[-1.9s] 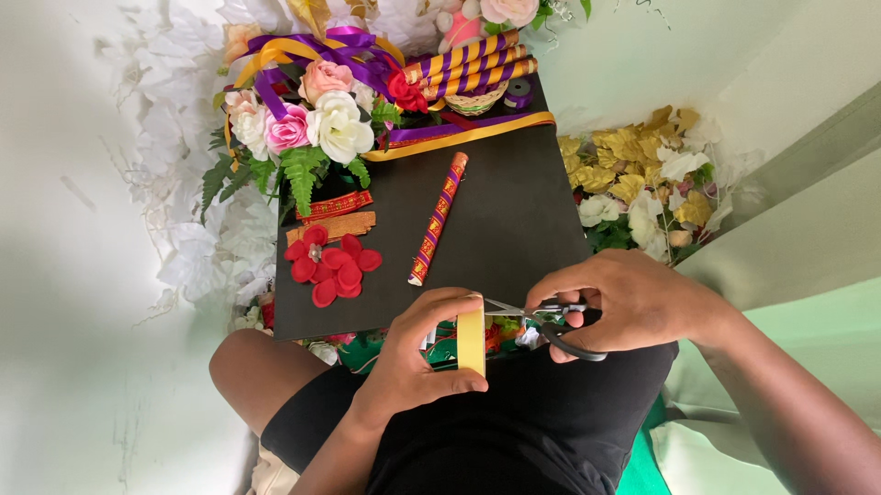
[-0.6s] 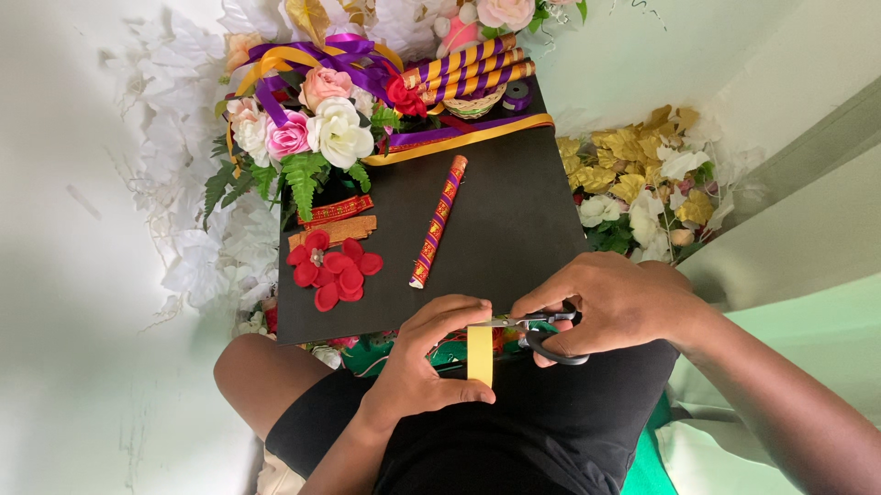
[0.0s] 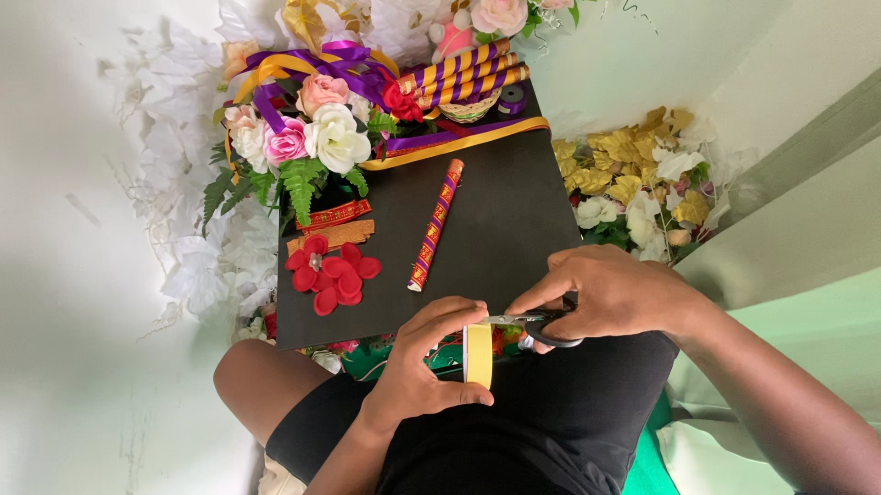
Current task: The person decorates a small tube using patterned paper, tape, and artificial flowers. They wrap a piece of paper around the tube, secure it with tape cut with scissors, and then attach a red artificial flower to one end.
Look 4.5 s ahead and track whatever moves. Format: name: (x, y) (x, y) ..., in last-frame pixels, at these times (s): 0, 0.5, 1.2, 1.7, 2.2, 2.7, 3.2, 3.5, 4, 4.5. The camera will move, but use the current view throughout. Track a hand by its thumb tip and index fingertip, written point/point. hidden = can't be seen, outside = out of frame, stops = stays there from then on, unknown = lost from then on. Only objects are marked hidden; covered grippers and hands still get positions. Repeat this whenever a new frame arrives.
yellow tape roll: (476, 355) (477, 326) (525, 232) stops
black-handled scissors: (531, 323) (512, 307) (519, 239) (473, 289) (494, 274) (492, 270) (472, 333) (469, 330) stops
small piece of yellow tape: hidden (461, 273) (446, 291) (455, 295) (465, 298) (454, 291) (448, 284) stops
left hand: (493, 402)/(486, 314) (493, 381)/(458, 268) (442, 292)/(417, 248) (461, 315)/(449, 265) (463, 309)/(445, 264) (450, 293)/(451, 299) stops
right hand: (547, 332)/(508, 315) (483, 334)/(489, 305) (510, 252)/(519, 232) (468, 305)/(464, 278) (465, 293)/(467, 262) (458, 290)/(470, 258) (444, 357)/(449, 331) (441, 352)/(444, 327) stops

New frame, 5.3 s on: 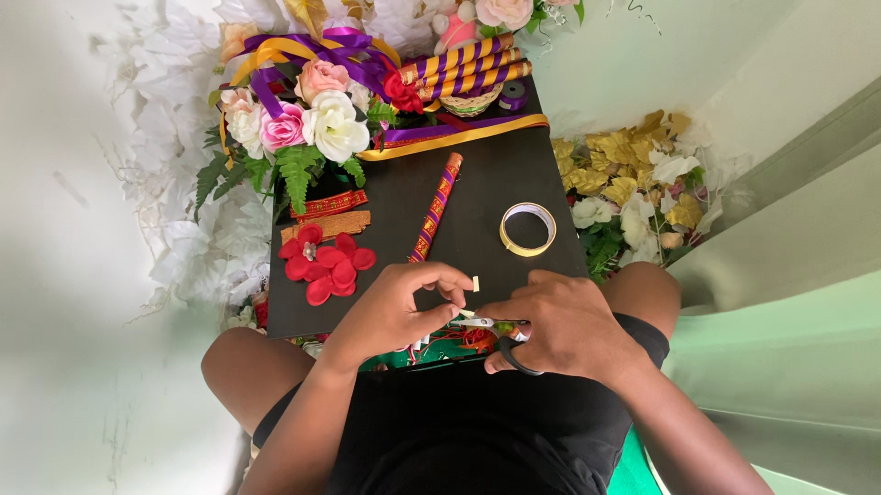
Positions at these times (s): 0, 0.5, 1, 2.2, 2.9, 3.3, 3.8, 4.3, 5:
black-handled scissors: (501, 334) (512, 309) (525, 224) stops
small piece of yellow tape: (475, 283) (464, 257) (439, 236) (443, 264) (465, 301) (460, 306) (459, 310) (475, 287) (481, 290)
small piece of yellow tape: (467, 313) (455, 291) (450, 266) (488, 311) hidden hidden hidden (482, 310) (482, 310)
left hand: (457, 310)/(471, 300) (447, 300)/(463, 264) (433, 289)/(442, 243) (449, 279)/(446, 268) (462, 302)/(460, 306) (455, 305)/(453, 313) (457, 312)/(453, 316) (347, 236)/(357, 228) (342, 222)/(343, 220)
right hand: (483, 370)/(488, 319) (495, 342)/(496, 294) (519, 251)/(532, 237) (487, 299)/(488, 295) (471, 300)/(469, 296) (464, 310)/(463, 304) (462, 306)/(464, 305) (483, 287)/(481, 286) (488, 289)/(489, 287)

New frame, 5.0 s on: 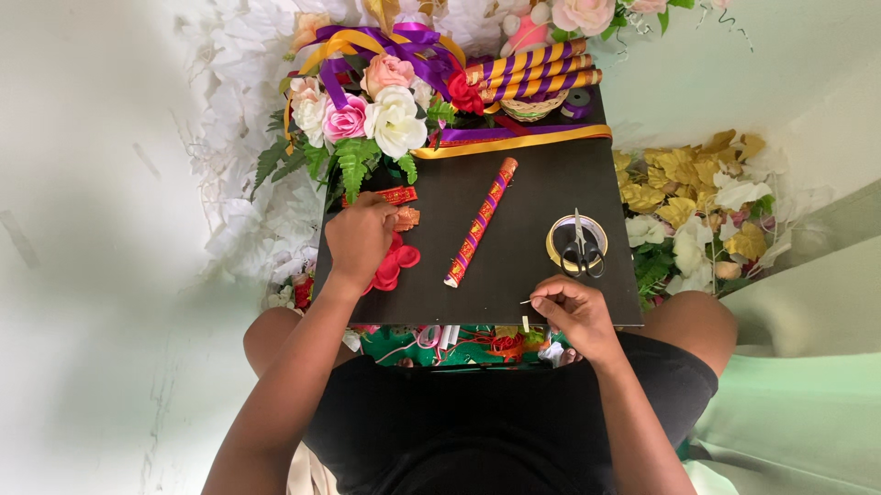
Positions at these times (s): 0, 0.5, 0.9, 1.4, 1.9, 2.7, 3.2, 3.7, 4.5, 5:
red and purple patterned tube: (480, 223) (480, 223) (480, 223) (480, 223) (480, 223) (480, 223) (480, 223) (480, 222) (477, 245) (476, 250)
orange-red patterned strip: (390, 217) (454, 268) (494, 315) (495, 309) (493, 303) (500, 294) (549, 284) (578, 312) (580, 311) (596, 265)
small piece of yellow tape: (526, 302) (524, 295) (509, 290) (504, 291) (504, 281) (504, 278) (555, 271) (597, 300) (601, 284) (586, 221)
left hand: (394, 218)/(394, 215) (468, 264)/(464, 257) (509, 309)/(516, 303) (507, 311)/(510, 312) (501, 292)/(507, 296) (499, 285)/(504, 286) (438, 264)/(443, 250) (458, 271)/(449, 259) (491, 223)/(474, 182) (499, 223)/(483, 190)
right hand: (534, 302)/(535, 300) (534, 288)/(527, 293) (514, 281)/(520, 291) (505, 281)/(512, 293) (514, 277)/(502, 271) (508, 283)/(499, 280) (548, 291)/(545, 289) (586, 315)/(584, 314) (598, 309)/(593, 308) (598, 250)/(589, 244)

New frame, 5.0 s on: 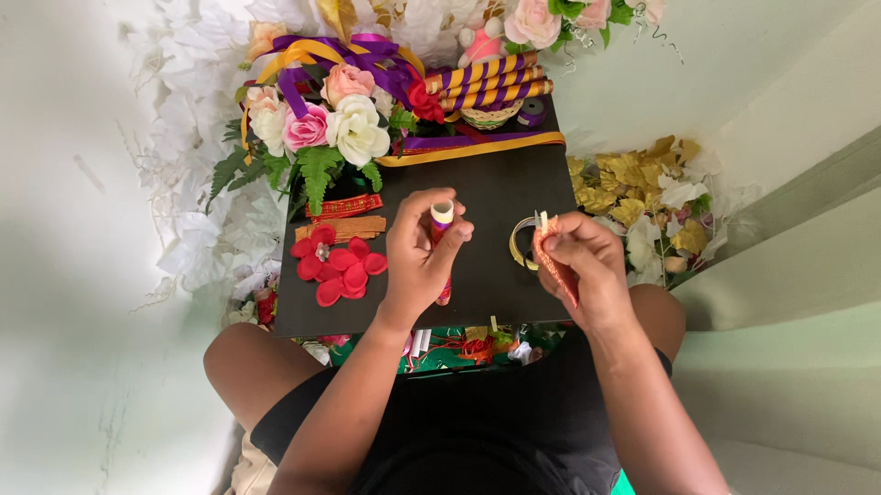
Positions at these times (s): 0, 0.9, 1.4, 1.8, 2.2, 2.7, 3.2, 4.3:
red and purple patterned tube: (442, 252) (459, 250) (458, 250) (460, 256) (461, 256) (461, 257) (463, 244) (461, 237)
orange-red patterned strip: (555, 261) (494, 226) (491, 223) (489, 222) (487, 221) (484, 224) (478, 220) (474, 216)
small piece of yellow tape: (544, 220) (462, 227) (466, 226) (466, 219) hidden hidden hidden hidden
left hand: (463, 224)/(446, 193) (487, 243)/(477, 191) (476, 233)/(479, 190) (468, 225)/(471, 185) (461, 217)/(475, 195) (459, 214)/(474, 197) (491, 234)/(470, 194) (481, 230)/(464, 188)
right hand: (555, 247)/(547, 241) (489, 228)/(485, 215) (489, 224)/(480, 210) (486, 223)/(477, 212) (482, 222)/(473, 210) (480, 223)/(472, 211) (486, 215)/(475, 204) (480, 217)/(488, 194)

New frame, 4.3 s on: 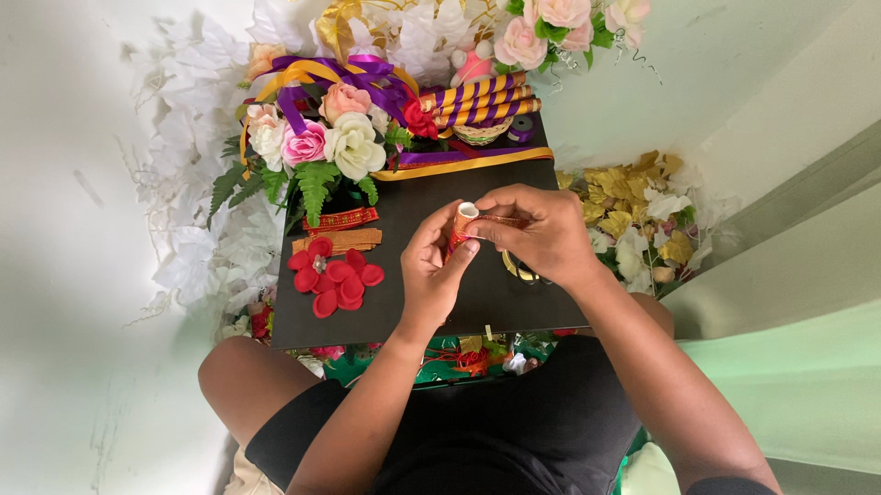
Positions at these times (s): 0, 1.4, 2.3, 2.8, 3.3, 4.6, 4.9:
red and purple patterned tube: (456, 249) (454, 253) (454, 251) (449, 253) (448, 256) (442, 248) (427, 273)
orange-red patterned strip: (468, 228) (470, 230) (467, 229) (466, 224) (459, 226) (449, 221) (435, 225)
left hand: (475, 241)/(458, 202) (456, 240)/(468, 207) (461, 233)/(460, 201) (448, 229)/(454, 202) (447, 232)/(461, 206) (455, 236)/(457, 206) (438, 238)/(440, 209)
right hand: (473, 229)/(481, 207) (479, 227)/(484, 224) (481, 224)/(490, 213) (480, 223)/(484, 209) (475, 216)/(483, 205) (455, 220)/(454, 210) (507, 272)/(503, 266)

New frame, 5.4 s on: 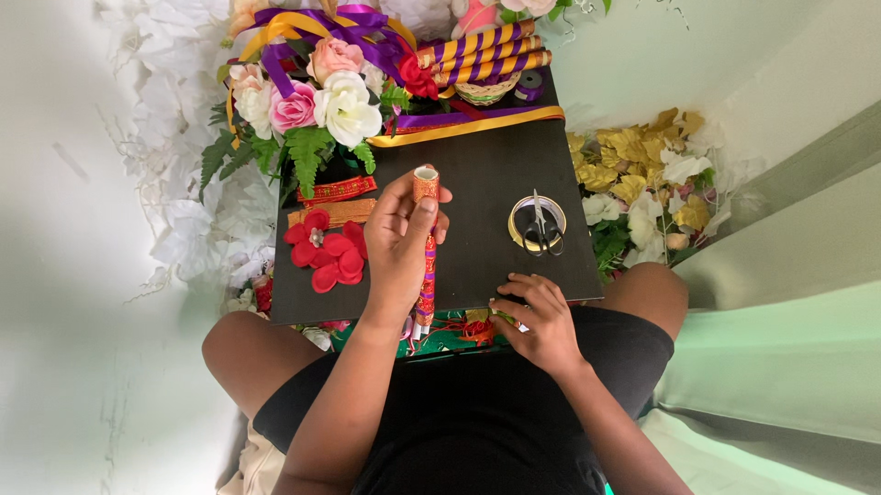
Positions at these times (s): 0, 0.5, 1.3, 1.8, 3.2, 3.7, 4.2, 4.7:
red and purple patterned tube: (425, 250) (429, 255) (432, 253) (443, 255) (445, 259) (435, 268) (429, 275) (441, 267)
orange-red patterned strip: (425, 187) (434, 194) (447, 205) (464, 219) (479, 225) (477, 227) stops
small piece of yellow tape: (493, 305) (493, 302) (492, 266) (490, 231) (489, 236) hidden hidden hidden
left hand: (431, 201)/(428, 169) (441, 208)/(430, 170) (455, 221)/(442, 181) (470, 232)/(460, 187) (481, 242)/(479, 196) (478, 244)/(483, 203) (484, 245)/(483, 203) (475, 249)/(478, 210)
right hand: (492, 315)/(492, 306) (492, 297)/(491, 290) (516, 254)/(520, 245) (496, 233)/(513, 186) (496, 229)/(509, 199) (491, 227)/(488, 218) (493, 226)/(491, 220) (489, 236)/(488, 231)

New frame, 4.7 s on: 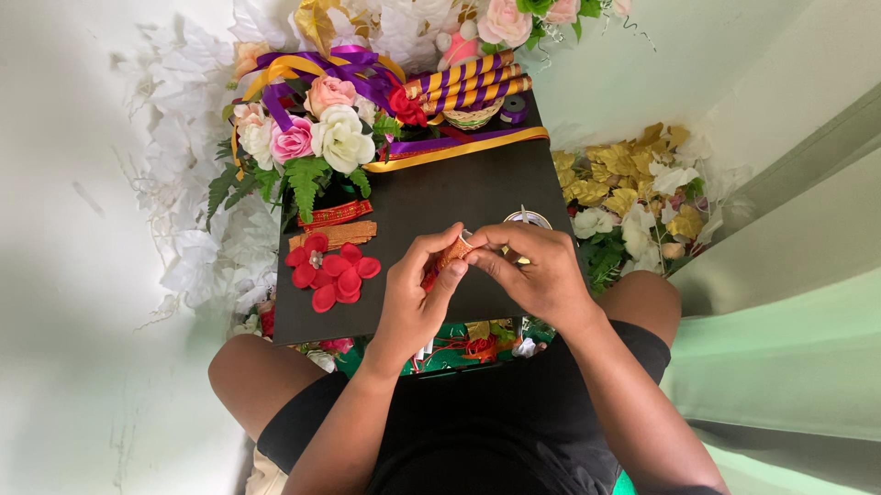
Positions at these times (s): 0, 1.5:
red and purple patterned tube: (428, 282) (438, 312)
orange-red patterned strip: (458, 249) (467, 264)
left hand: (459, 263)/(462, 228) (466, 277)/(476, 243)

